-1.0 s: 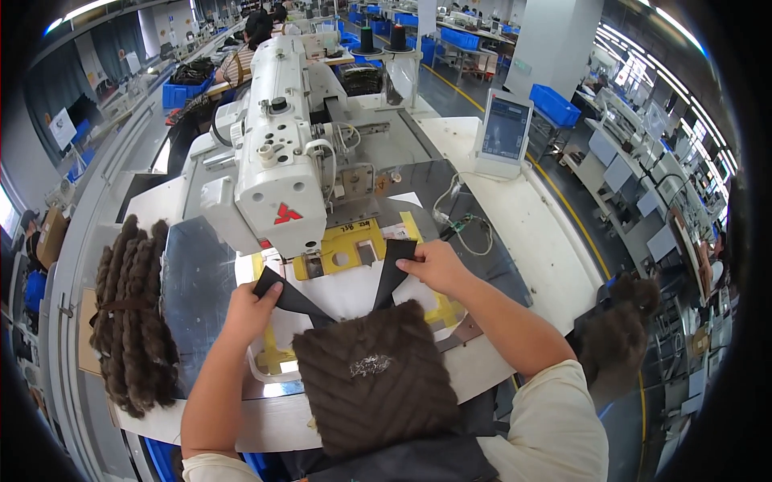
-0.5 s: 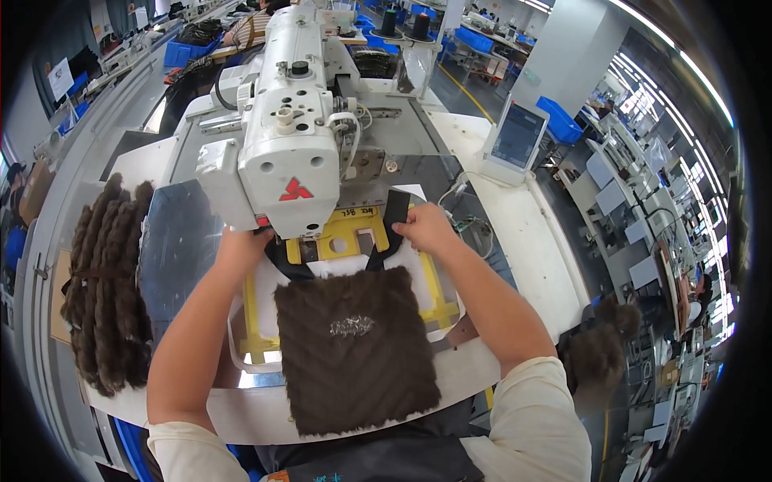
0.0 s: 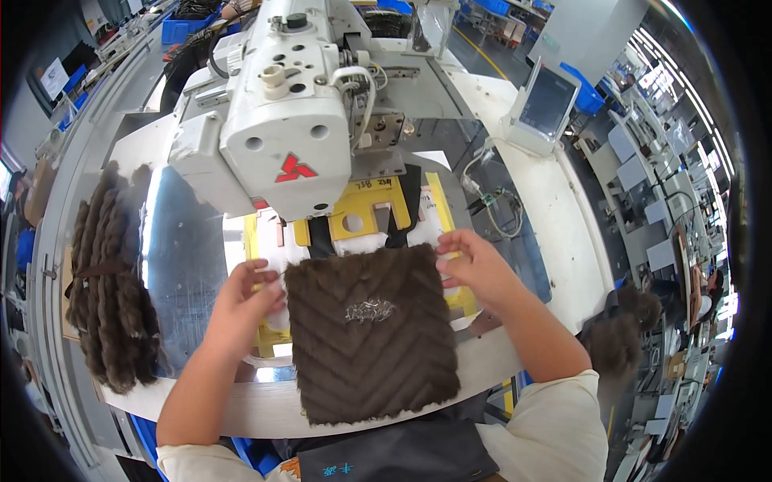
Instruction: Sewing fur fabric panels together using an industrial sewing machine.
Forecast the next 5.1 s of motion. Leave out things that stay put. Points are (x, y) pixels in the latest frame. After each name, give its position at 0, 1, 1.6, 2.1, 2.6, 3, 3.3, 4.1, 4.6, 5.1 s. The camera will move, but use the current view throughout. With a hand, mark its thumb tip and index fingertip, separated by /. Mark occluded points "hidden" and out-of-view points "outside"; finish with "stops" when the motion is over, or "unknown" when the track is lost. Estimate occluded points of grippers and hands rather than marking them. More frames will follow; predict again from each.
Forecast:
brown fur panel with silver logo and black straps: (370, 333) (378, 325) (383, 324) (382, 322) (381, 331) (378, 327) (380, 330) (383, 332) (373, 322) (365, 295)
left hand: (274, 283)/(265, 261) (299, 299)/(298, 257) (308, 300)/(310, 256) (312, 303)/(309, 262) (315, 307)/(318, 261) (320, 299)/(320, 257) (311, 308)/(314, 260) (312, 303)/(318, 255) (293, 292)/(294, 263) (283, 251)/(284, 234)
right hand: (439, 258)/(439, 239) (427, 271)/(419, 244) (421, 202)/(425, 188) (429, 209)/(436, 195) (432, 272)/(437, 257) (424, 269)/(425, 253) (424, 270)/(424, 254) (425, 270)/(423, 253) (425, 270)/(422, 249) (416, 235)/(415, 226)

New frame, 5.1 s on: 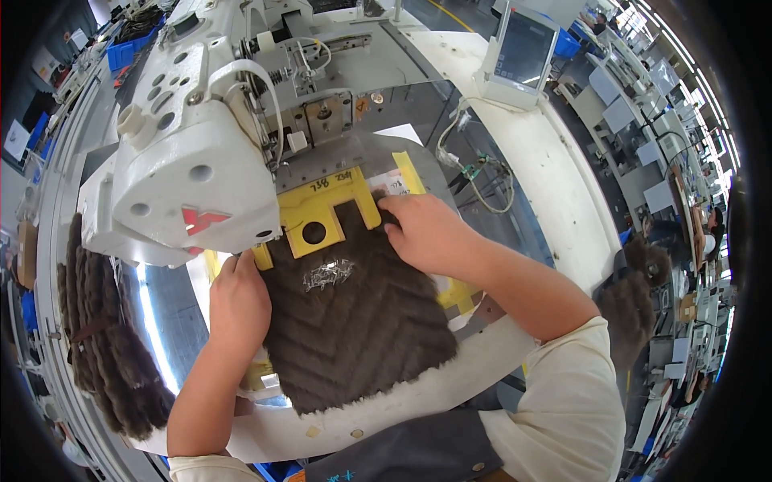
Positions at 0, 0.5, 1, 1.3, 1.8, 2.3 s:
left hand: (250, 272)/(248, 252) (243, 281)/(243, 277) (243, 281)/(242, 285) (259, 288)/(258, 278) (266, 294)/(260, 273) (264, 292)/(262, 277)
right hand: (391, 226)/(389, 215) (388, 239)/(379, 203) (390, 240)/(383, 207) (402, 229)/(392, 201) stops

